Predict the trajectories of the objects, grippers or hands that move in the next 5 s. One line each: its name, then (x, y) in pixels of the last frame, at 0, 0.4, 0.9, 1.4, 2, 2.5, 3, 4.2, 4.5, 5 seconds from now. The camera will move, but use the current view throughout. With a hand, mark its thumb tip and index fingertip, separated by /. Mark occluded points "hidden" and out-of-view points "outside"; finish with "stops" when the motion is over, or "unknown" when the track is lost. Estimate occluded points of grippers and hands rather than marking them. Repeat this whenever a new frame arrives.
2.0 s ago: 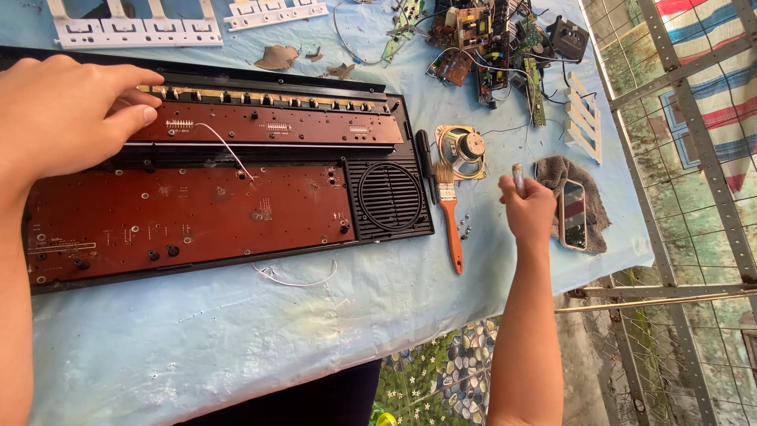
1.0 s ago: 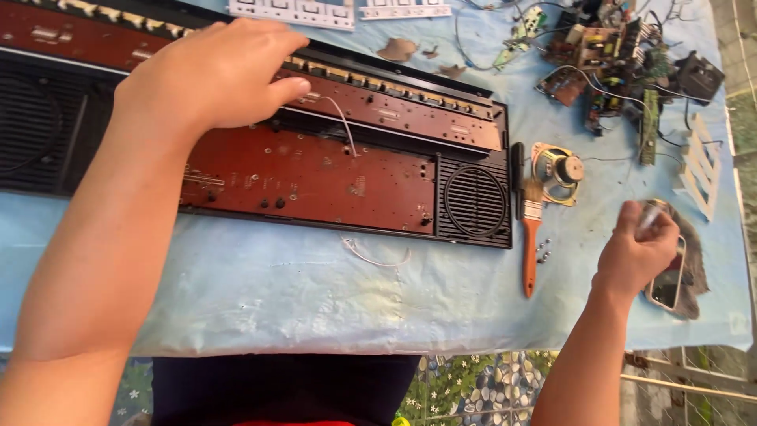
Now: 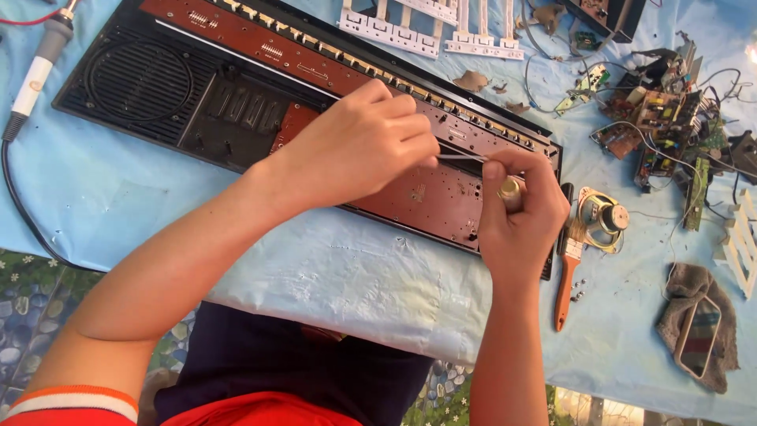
clear tube with gold cap: (511, 193) (473, 186) (471, 184) (455, 194) (451, 188) (427, 184) (431, 185) (441, 186) (435, 183) (432, 182)
short white wire piece: (461, 156) (417, 145) (432, 151) (408, 162) (410, 166) (399, 166) (404, 155) (400, 153) (395, 154) (392, 162)
left hand: (431, 155)/(412, 158) (379, 106)/(395, 105) (406, 131)/(394, 129) (373, 151)/(365, 152) (375, 156)/(374, 155) (373, 158)/(370, 158) (380, 146)/(372, 143) (370, 137)/(370, 134) (365, 145)/(361, 147) (354, 160)/(353, 162)
right hand: (498, 161)/(490, 172) (446, 172)/(439, 175) (454, 175)/(457, 171) (443, 170)/(439, 168) (441, 167)/(438, 166) (416, 173)/(414, 172) (433, 193)/(427, 174) (433, 169)/(425, 164) (427, 166)/(423, 162) (425, 165)/(422, 162)

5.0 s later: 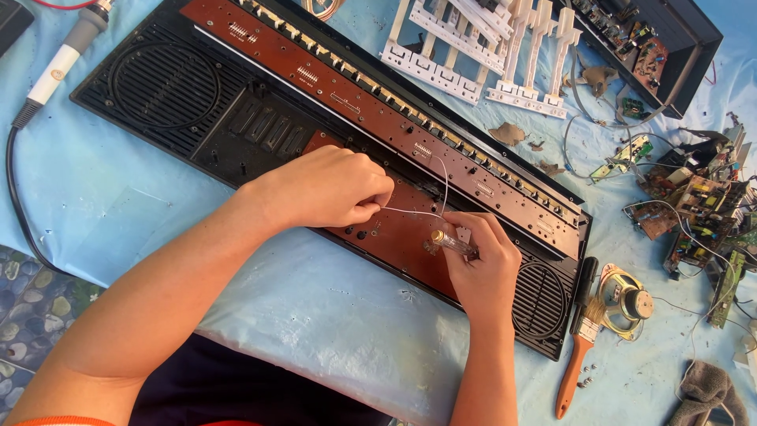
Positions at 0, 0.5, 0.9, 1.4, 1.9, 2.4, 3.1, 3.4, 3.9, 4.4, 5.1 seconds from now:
clear tube with gold cap: (453, 244) (454, 244) (483, 245) (442, 281) (441, 281) (449, 278) (442, 293) (440, 291) (499, 295) (459, 251) (439, 260)
short white wire piece: (413, 212) (413, 211) (443, 192) (467, 180) (467, 177) (469, 180) (474, 190) (474, 200) (483, 213) (421, 207) (406, 195)
left hand: (374, 204)/(372, 205) (375, 203)/(373, 204) (397, 205)/(393, 203) (436, 217)/(441, 214) (437, 217)/(444, 215) (435, 220)/(442, 219) (437, 231)/(442, 229) (436, 224)/(445, 222) (425, 209)/(435, 214) (381, 195)/(385, 202) (373, 165)/(372, 171)
right hand: (448, 224)/(446, 221) (449, 223)/(446, 220) (478, 219)/(480, 219) (438, 228)/(442, 225) (442, 231)/(442, 236) (453, 225)/(451, 232) (445, 237)/(441, 238) (440, 236)/(438, 235) (501, 241)/(568, 231) (459, 214)/(453, 209) (436, 216)/(429, 213)

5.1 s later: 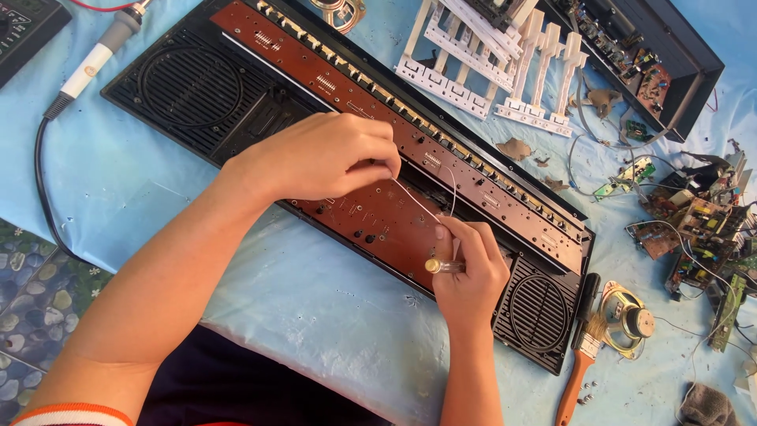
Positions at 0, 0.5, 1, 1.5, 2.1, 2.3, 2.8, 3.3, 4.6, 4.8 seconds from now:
clear tube with gold cap: (445, 266) (430, 246) (431, 248) (431, 242) (452, 252) (452, 251) (475, 251) (484, 251) (490, 264) (491, 266)
short white wire piece: (416, 201) (404, 193) (404, 193) (407, 189) (417, 201) (419, 200) (436, 205) (442, 200) stops
left hand: (386, 171)/(385, 177) (378, 164)/(376, 169) (378, 164)/(376, 171) (379, 161)/(379, 166) (379, 189)/(379, 190) (379, 190)/(383, 192) (389, 190)/(398, 197) (396, 182)/(416, 188) (400, 185)/(408, 189) (403, 183)/(409, 191)
right hand: (444, 224)/(437, 220) (431, 215)/(428, 213) (433, 216)/(427, 211) (435, 213)/(429, 209) (451, 215)/(444, 211) (453, 214)/(445, 211) (481, 219)/(475, 216) (489, 219)/(484, 215) (497, 221)/(490, 216) (500, 222)/(493, 217)

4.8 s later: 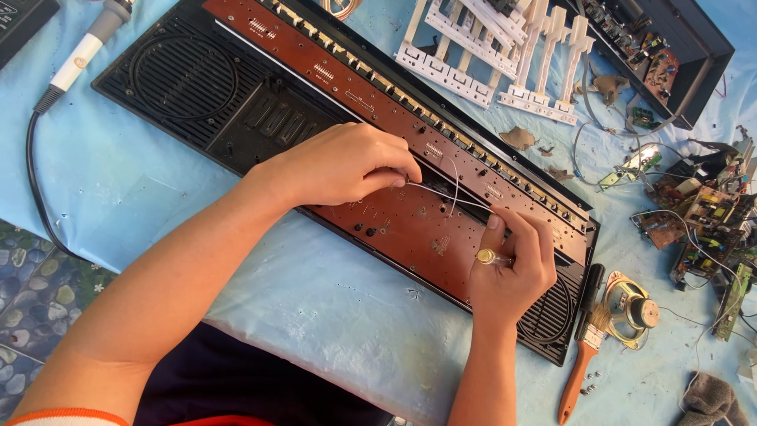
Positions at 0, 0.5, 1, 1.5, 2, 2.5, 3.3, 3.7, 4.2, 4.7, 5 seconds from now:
clear tube with gold cap: (494, 259) (492, 258) (479, 253) (470, 253) (462, 252) (460, 251) (459, 252) (459, 250) (459, 251) (458, 248) (464, 247)
short white wire piece: (448, 196) (450, 194) (443, 199) (434, 201) (426, 203) (422, 204) (422, 206) (420, 206) (421, 207) (418, 208) (418, 214)
left hand: (404, 175)/(411, 183) (401, 169)/(410, 179) (399, 189)/(408, 195) (392, 196)/(399, 200) (385, 200)/(391, 202) (382, 198)/(389, 201) (379, 202)/(388, 205) (378, 199)/(388, 203) (377, 202)/(387, 206) (378, 201)/(383, 203) (376, 205)/(379, 208)
right hand: (504, 214)/(497, 209) (499, 212)/(492, 207) (485, 212)/(479, 208) (472, 210)/(464, 208) (465, 212)/(457, 210) (462, 212)/(453, 208) (462, 212)/(453, 209) (460, 213)/(452, 209) (459, 209)/(452, 207) (458, 211)/(451, 208) (456, 218)/(453, 216)

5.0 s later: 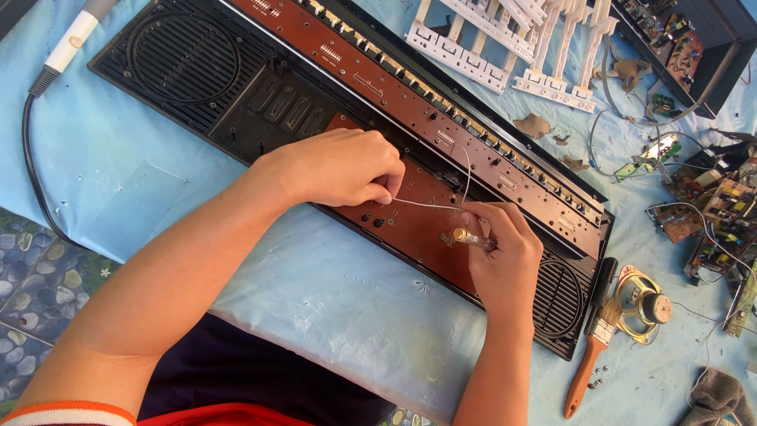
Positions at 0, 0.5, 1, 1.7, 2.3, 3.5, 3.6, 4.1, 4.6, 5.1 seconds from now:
clear tube with gold cap: (474, 239) (466, 235) (461, 231) (460, 228) (476, 235) (451, 229) stops
left hand: (384, 195)/(386, 197) (386, 202)/(381, 202) (391, 196)/(382, 198) (393, 197)/(383, 198) (417, 201)/(415, 198) (419, 201)/(412, 199) (418, 202)/(413, 200) (418, 202)/(415, 199) (414, 200)/(411, 199) (404, 184)/(405, 191)
right hand: (467, 209)/(464, 208) (454, 214)/(450, 212) (452, 215)/(453, 212) (454, 223)/(450, 217) (465, 228)/(462, 222) (453, 225)/(460, 224) (454, 229)/(460, 225) (455, 227)/(456, 217) stops

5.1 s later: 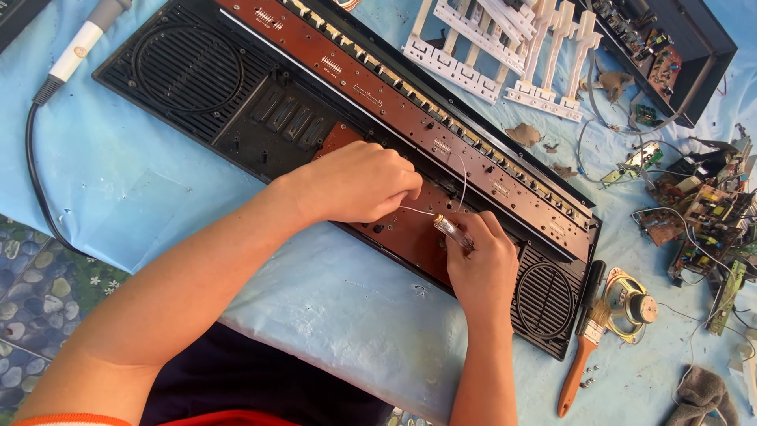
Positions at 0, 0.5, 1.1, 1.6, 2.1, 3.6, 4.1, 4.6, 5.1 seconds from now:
clear tube with gold cap: (453, 232) (453, 233) (452, 233) (447, 232) (441, 227) (442, 233) (451, 234) (465, 214) (471, 215)
left hand: (403, 191)/(404, 197) (399, 186)/(404, 196) (405, 192)/(404, 198) (403, 203)/(396, 202) (401, 205)/(398, 205) (391, 202)/(389, 203) (386, 209)/(383, 206) (395, 208)/(387, 207) (395, 207)/(387, 206)
right hand: (453, 232)/(450, 223) (452, 233)/(448, 224) (451, 234)/(447, 225) (445, 236)/(447, 225) (447, 238)/(450, 225) (444, 230)/(449, 224) (450, 231)/(455, 222) (464, 206)/(466, 206) (468, 213)/(465, 206)

